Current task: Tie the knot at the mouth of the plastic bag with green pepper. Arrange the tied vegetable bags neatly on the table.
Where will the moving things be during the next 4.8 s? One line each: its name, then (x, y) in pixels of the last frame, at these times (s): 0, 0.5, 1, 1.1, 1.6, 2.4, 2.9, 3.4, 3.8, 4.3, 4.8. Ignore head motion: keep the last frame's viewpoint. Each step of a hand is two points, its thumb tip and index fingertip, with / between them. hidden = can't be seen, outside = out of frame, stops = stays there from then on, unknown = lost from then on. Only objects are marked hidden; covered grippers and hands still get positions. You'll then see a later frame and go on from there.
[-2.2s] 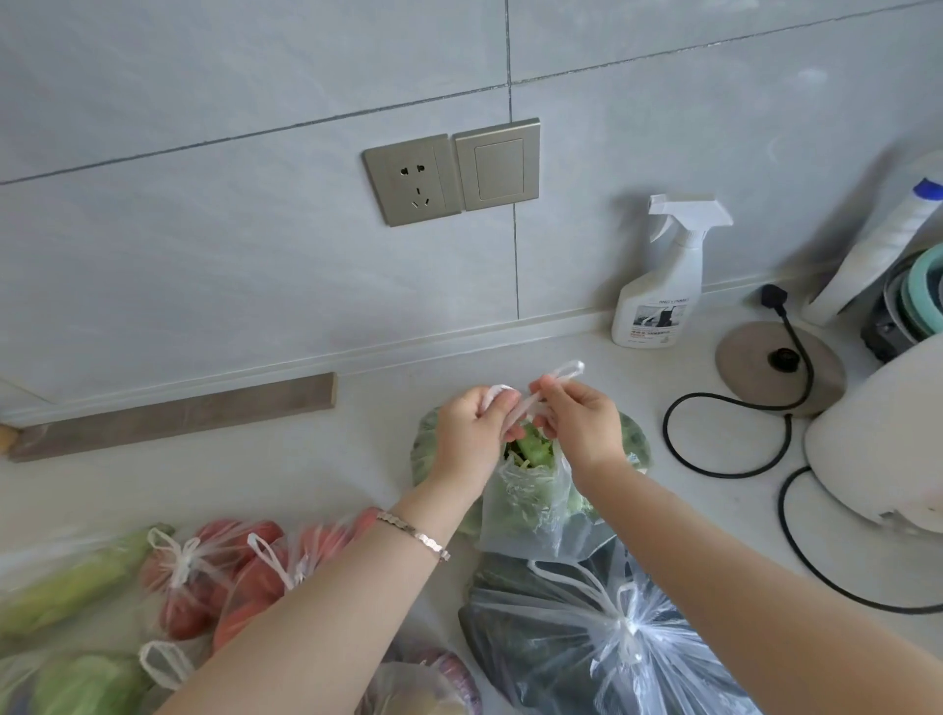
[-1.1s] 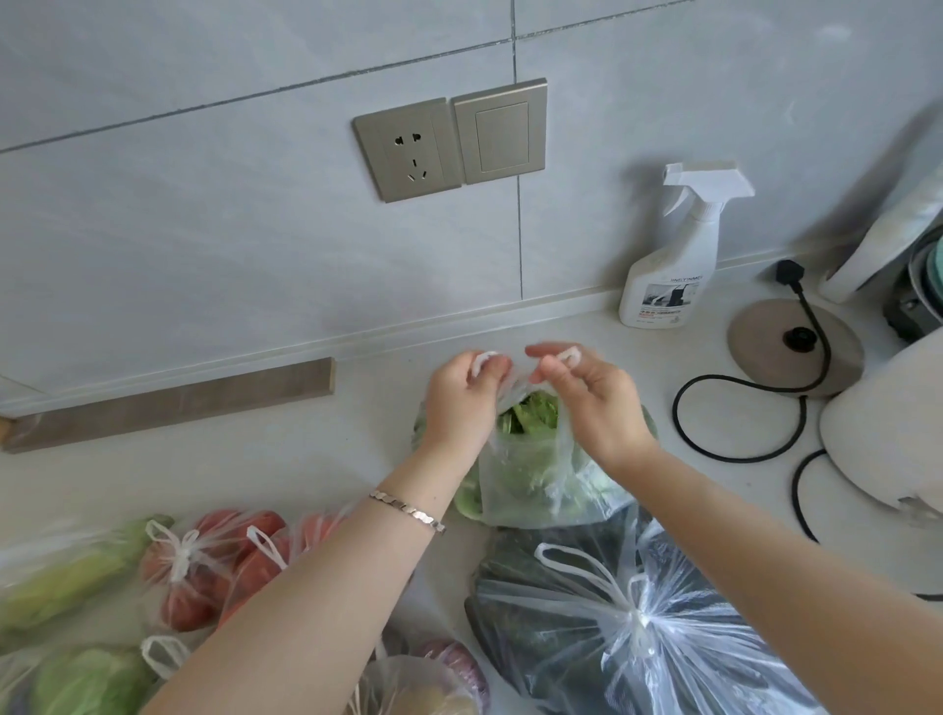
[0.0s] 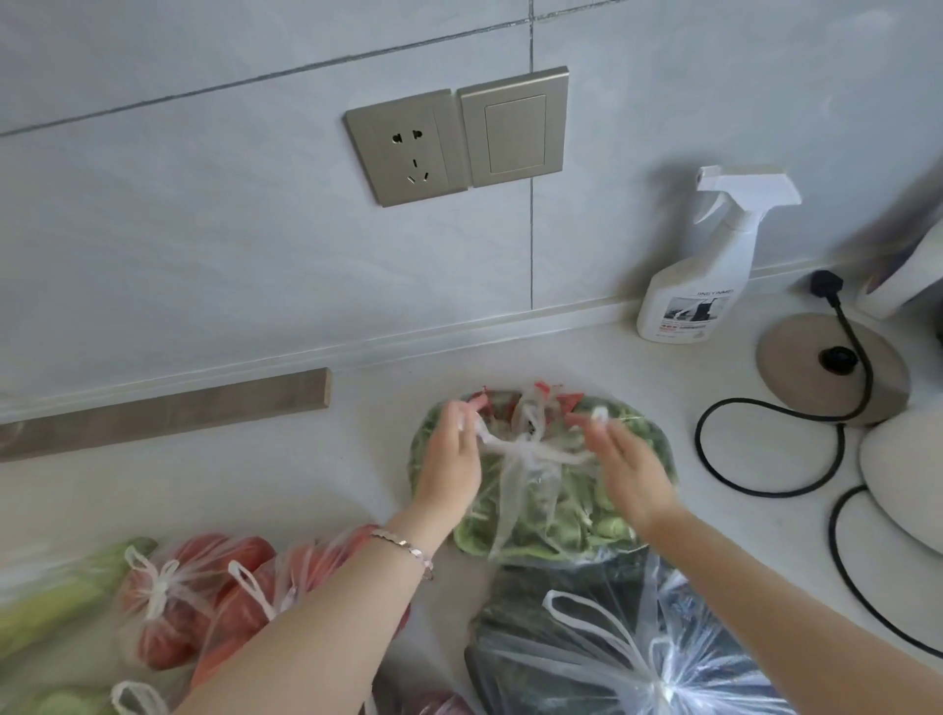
bag of green peppers: (538, 479) (535, 473) (536, 477) (539, 477) (538, 478) (539, 473) (539, 474) (540, 474) (541, 473) (535, 458) (535, 447)
left hand: (465, 407)/(478, 418) (523, 403)/(523, 411) (531, 382)/(536, 402) (526, 371)/(529, 380) (542, 345)/(528, 322) (536, 428)/(544, 439) (528, 429)/(534, 440) (519, 448)/(526, 462) (518, 443)/(523, 470) (457, 434)/(456, 446) outside
right hand: (592, 414)/(562, 430) (609, 382)/(605, 424) (531, 430)/(515, 432) (534, 415)/(520, 433) (524, 428)/(556, 461) (544, 407)/(571, 395) (537, 440)/(531, 435) (542, 475)/(524, 466) (553, 487)/(552, 484) (528, 493)/(514, 476) (165, 708)/(192, 683)

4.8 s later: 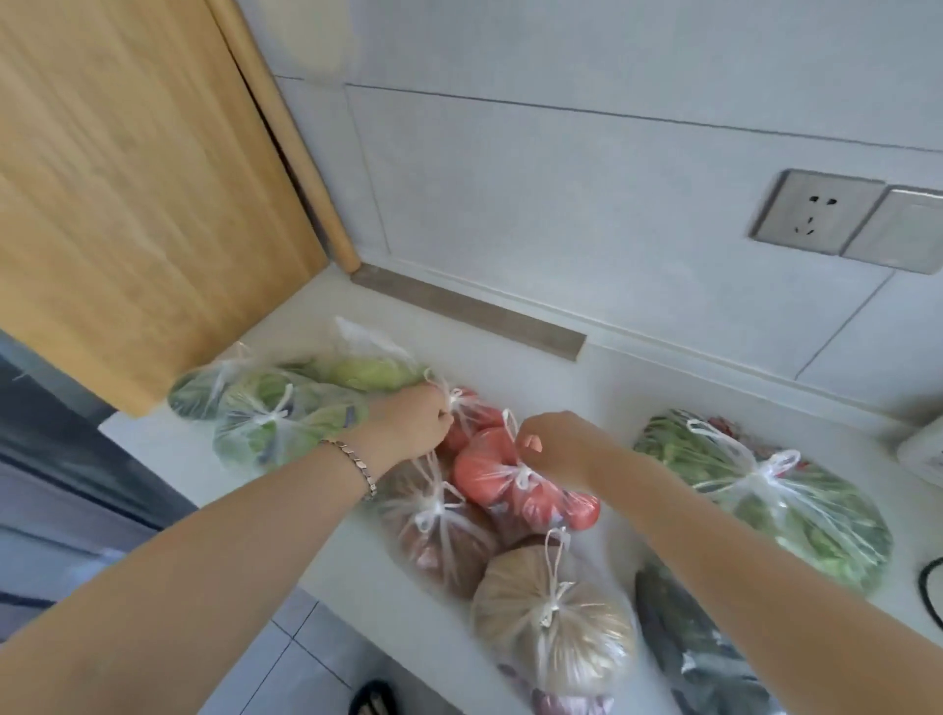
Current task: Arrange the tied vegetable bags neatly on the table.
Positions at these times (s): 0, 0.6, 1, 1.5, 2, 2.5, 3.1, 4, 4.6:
smaller bag of tomatoes: (464, 417) (464, 417) (464, 417) (464, 417) (464, 417) (464, 417) (446, 418) (238, 386) (219, 364)
bag of two cabbages: (287, 420) (287, 420) (319, 446) (275, 386) (317, 285) (313, 290) stops
small bag of dark green vegetables: (206, 386) (206, 386) (243, 377) (213, 331) (267, 284) (262, 295) stops
bag with pale green gourd: (361, 364) (361, 364) (361, 364) (361, 364) (361, 364) (361, 364) (380, 367) (172, 357) (185, 340)
left hand: (447, 408)/(435, 431) (214, 374)/(228, 369) (252, 377)/(264, 349) (235, 280)/(234, 286) (278, 245)/(278, 249) (280, 261)/(279, 254) (358, 364)/(361, 351) (166, 325)/(155, 319) (209, 347)/(217, 310)
right hand: (519, 438)/(515, 442) (249, 419)/(285, 394) (275, 399)/(284, 409) (258, 317)/(246, 318) (298, 238)/(289, 241) (291, 240)/(294, 242) (439, 415)/(460, 395) (255, 367)/(244, 364) (229, 366)/(241, 355)

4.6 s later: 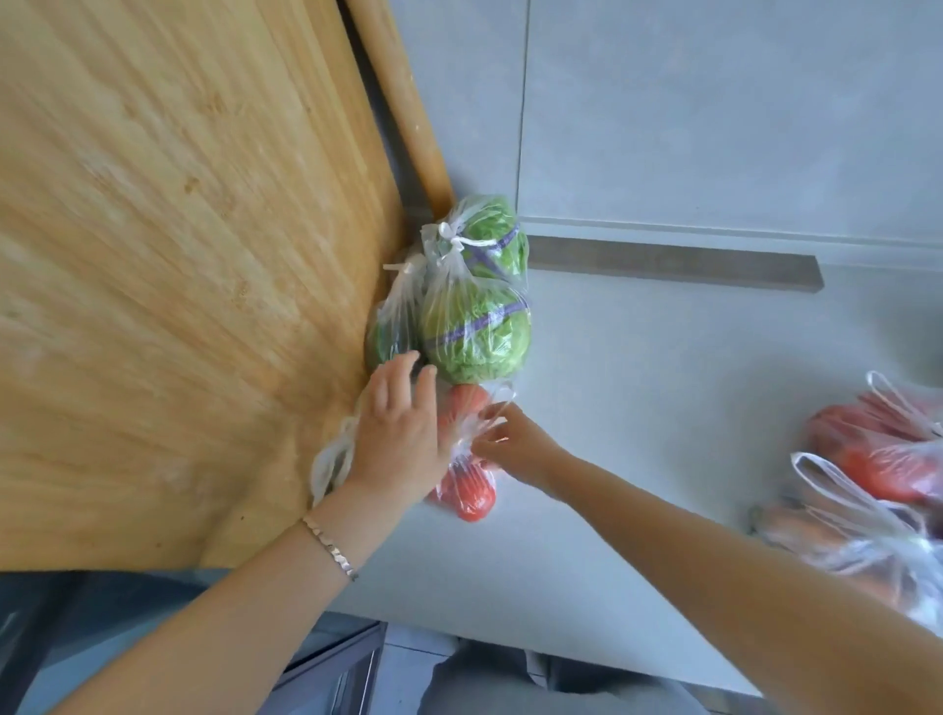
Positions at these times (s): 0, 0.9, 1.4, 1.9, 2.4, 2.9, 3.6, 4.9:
smaller bag of tomatoes: (464, 454) (458, 446) (460, 448) (461, 444) (460, 444) (460, 441) (468, 429) (468, 429)
larger bag of tomatoes: (880, 445) (880, 445) (880, 445) (880, 445) (880, 445) (880, 445) (880, 445) (888, 462)
bag of carrots: (855, 545) (876, 571) (733, 557) (491, 586) (501, 581) (475, 598) (432, 564) (432, 564)
left hand: (440, 435)/(422, 375) (497, 488)/(507, 433) (499, 497)/(507, 430) (450, 432)/(499, 414) (459, 519)/(503, 452) (460, 499)/(502, 448) (525, 435)/(518, 439) (942, 453)/(928, 460)
right hand: (476, 451)/(476, 428) (808, 576)/(807, 514) (695, 524)/(678, 506) (452, 557)/(442, 542) (530, 634)/(568, 527) (508, 651)/(478, 555) (567, 522)/(572, 498) outside

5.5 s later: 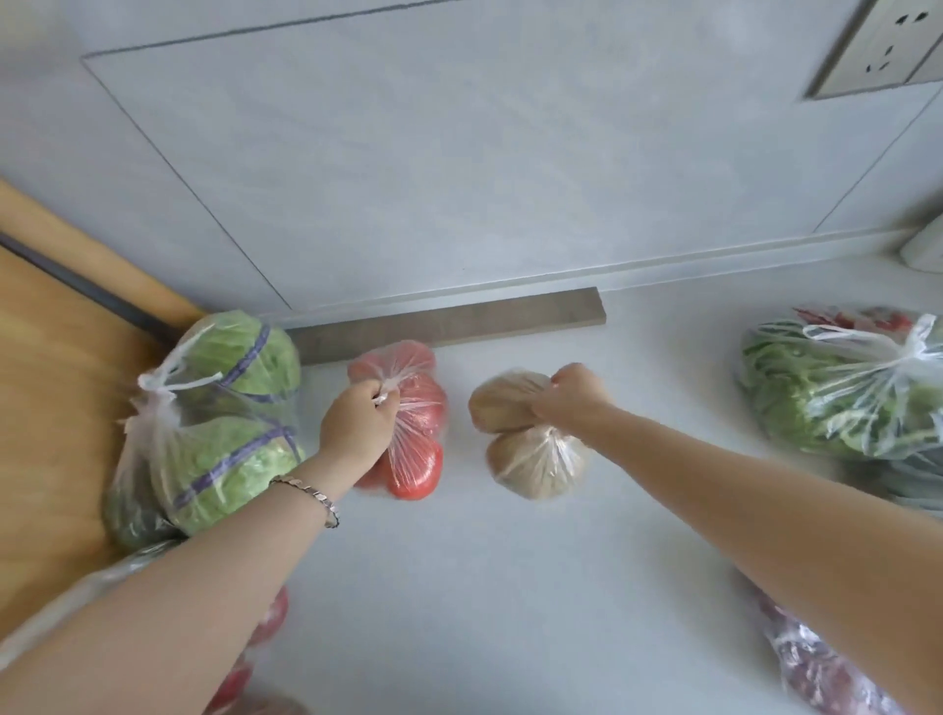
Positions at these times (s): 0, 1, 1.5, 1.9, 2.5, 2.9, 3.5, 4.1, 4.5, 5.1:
bag of green peppers: (847, 383) (847, 383) (847, 383) (847, 383) (847, 383) (847, 383) (847, 383) (847, 383) (860, 382) (752, 420)
large bag of dark cucumbers: (902, 479) (902, 479) outside outside (923, 630) (581, 638) (498, 602) (497, 587) stops
larger bag of tomatoes: (398, 420) (351, 397) stops
bag of potatoes: (528, 435) (442, 388) stops
bag of red onions: (818, 656) (818, 656) (865, 648) (833, 638) (550, 567) (376, 595) (345, 573) (334, 529) stops
left hand: (391, 385)/(388, 410) (448, 432)/(427, 380) (885, 650)/(902, 599) (856, 620)/(874, 603) (541, 532)/(543, 543) (362, 558)/(353, 578) (327, 550)/(320, 539) (446, 495)/(439, 478) (585, 411)/(575, 414) (550, 397)/(551, 407)
right hand: (545, 406)/(547, 406) (604, 450)/(583, 445) outside outside (914, 570)/outside (582, 562)/(607, 586) (482, 537)/(492, 559) (541, 540)/(538, 537) (897, 383)/(898, 319) (771, 328)/(783, 329)

